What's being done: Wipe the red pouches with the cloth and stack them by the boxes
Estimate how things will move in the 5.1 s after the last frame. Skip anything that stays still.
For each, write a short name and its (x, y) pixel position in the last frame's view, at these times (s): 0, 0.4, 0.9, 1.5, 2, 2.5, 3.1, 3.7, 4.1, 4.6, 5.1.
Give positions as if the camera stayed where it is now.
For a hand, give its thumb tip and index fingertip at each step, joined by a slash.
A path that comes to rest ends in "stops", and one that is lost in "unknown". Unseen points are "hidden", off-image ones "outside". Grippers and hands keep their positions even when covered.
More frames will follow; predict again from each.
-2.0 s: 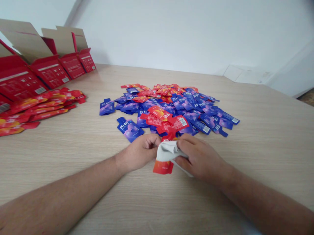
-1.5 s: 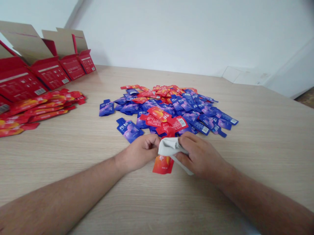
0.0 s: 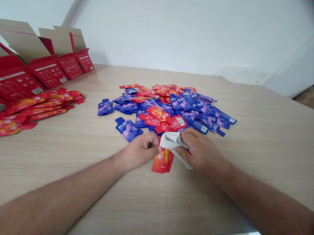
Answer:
white cloth: (174, 144) (176, 141) (174, 143) (175, 143) (173, 145) (170, 152) (171, 151) (165, 162) (163, 167) (173, 144) (167, 153)
left hand: (164, 150)/(158, 151) (165, 150)/(157, 152) (165, 154)/(159, 155) (164, 153)/(158, 153) (164, 154)/(159, 154) (164, 153)/(158, 154) (164, 152)/(158, 153) (163, 144)/(157, 149) stops
right hand: (176, 149)/(178, 147) (176, 146)/(180, 144) (176, 148)/(180, 147) (176, 148)/(180, 146) (175, 150)/(180, 148) (174, 153)/(177, 150) (174, 156)/(177, 154) (174, 160)/(173, 157) (172, 163)/(171, 159) (175, 153)/(175, 149) (174, 157)/(174, 154)

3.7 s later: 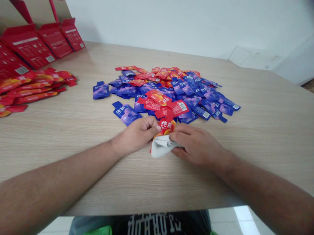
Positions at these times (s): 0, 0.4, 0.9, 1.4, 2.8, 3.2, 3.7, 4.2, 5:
red pouch: (163, 134) (163, 135) (162, 138) (161, 136) (161, 140) stops
white cloth: (164, 146) (162, 150) (173, 129) (167, 137) (172, 132) (172, 132) (177, 125) (168, 136) (168, 138)
right hand: (174, 144)/(172, 141) (172, 147)/(170, 143) (175, 137)/(175, 133) (173, 141)/(174, 138) (175, 135)/(178, 133) (174, 136)/(178, 133) (176, 132)/(180, 130) (173, 140)/(176, 138) (172, 141)/(175, 139)

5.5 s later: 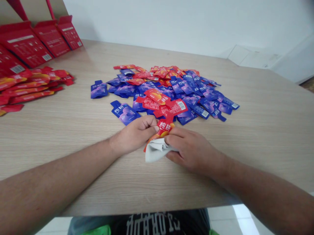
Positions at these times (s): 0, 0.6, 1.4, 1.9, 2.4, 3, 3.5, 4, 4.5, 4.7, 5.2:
red pouch: (160, 134) (153, 136) (163, 139) (165, 136) (162, 138) (162, 136) (161, 132) (161, 132) (161, 137) (161, 134) (162, 138)
white cloth: (158, 149) (179, 134) (179, 137) (186, 123) (172, 128) (175, 124) (162, 145) (161, 146) (173, 125) (163, 145) (177, 123)
right hand: (168, 147)/(170, 145) (182, 131)/(173, 122) (173, 132)/(170, 126) (182, 120)/(185, 117) (175, 133)/(179, 131) (175, 132)/(178, 130) (172, 144)/(170, 142) (171, 145)/(168, 141) (174, 133)/(175, 130) (172, 141)/(172, 138) (176, 129)/(178, 126)

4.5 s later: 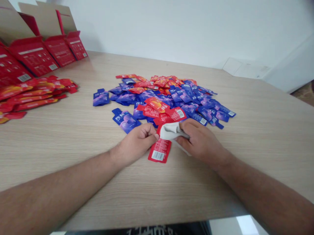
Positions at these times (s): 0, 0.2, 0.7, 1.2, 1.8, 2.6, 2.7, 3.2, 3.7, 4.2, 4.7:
white cloth: (173, 133) (163, 153) (177, 131) (170, 142) (174, 134) (171, 138) (177, 131) (170, 140) (175, 132) (172, 138) (173, 136)
right hand: (175, 141)/(175, 138) (173, 149)/(172, 146) (176, 137)/(178, 133) (175, 140)/(176, 138) stops

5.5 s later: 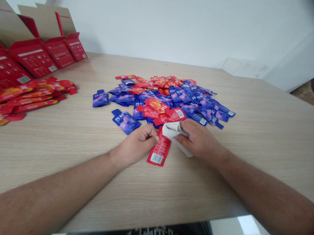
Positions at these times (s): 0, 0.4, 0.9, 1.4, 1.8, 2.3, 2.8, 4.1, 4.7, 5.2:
red pouch: (160, 146) (161, 148) (160, 147) (162, 149) (160, 141) (159, 138) (160, 142) (161, 151) (160, 149) (160, 146)
white cloth: (175, 134) (175, 134) (172, 137) (175, 132) (161, 165) (162, 153) (167, 141) (177, 129) (168, 147) (165, 149)
left hand: (161, 139)/(156, 143) (161, 140)/(156, 143) (161, 139)/(156, 143) (161, 142)/(156, 145) (158, 134)/(153, 137) (158, 133)/(152, 136) (158, 134)/(153, 137) (161, 142)/(155, 145) (162, 141)/(156, 143) (161, 138)/(156, 140)
right hand: (175, 138)/(179, 136) (175, 139)/(178, 137) (175, 138)/(178, 137) (176, 135)/(180, 134) (171, 159)/(167, 155) (171, 153)/(168, 149) (172, 150)/(169, 143) (176, 133)/(181, 132) (171, 147)/(176, 145) (171, 153)/(173, 150)

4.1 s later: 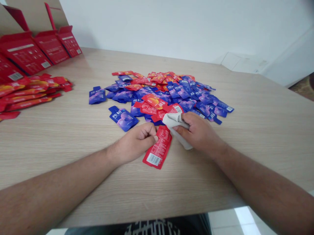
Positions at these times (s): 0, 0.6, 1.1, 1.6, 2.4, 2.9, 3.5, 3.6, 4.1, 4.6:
red pouch: (159, 147) (158, 145) (158, 142) (158, 140) (159, 140) (158, 138) (159, 141) (158, 144) (160, 144) (159, 142)
white cloth: (176, 125) (166, 143) (163, 145) (164, 141) (165, 138) (156, 154) (163, 148) (170, 134) (175, 126) (163, 143)
left hand: (159, 138)/(153, 141) (161, 137)/(155, 139) (159, 133)/(154, 136) (158, 131)/(152, 134) (159, 132)/(153, 134) (158, 132)/(153, 135) (159, 133)/(153, 136) (159, 134)/(153, 136) (161, 137)/(155, 140) (160, 133)/(153, 136)
right hand: (174, 128)/(179, 128) (170, 143)/(175, 141) (170, 149)/(171, 146) (169, 150)/(169, 146) (169, 147)/(169, 142) (165, 156)/(164, 152) (169, 146)/(172, 144) (171, 138)/(175, 136) (173, 133)/(180, 132) (169, 150)/(171, 147)

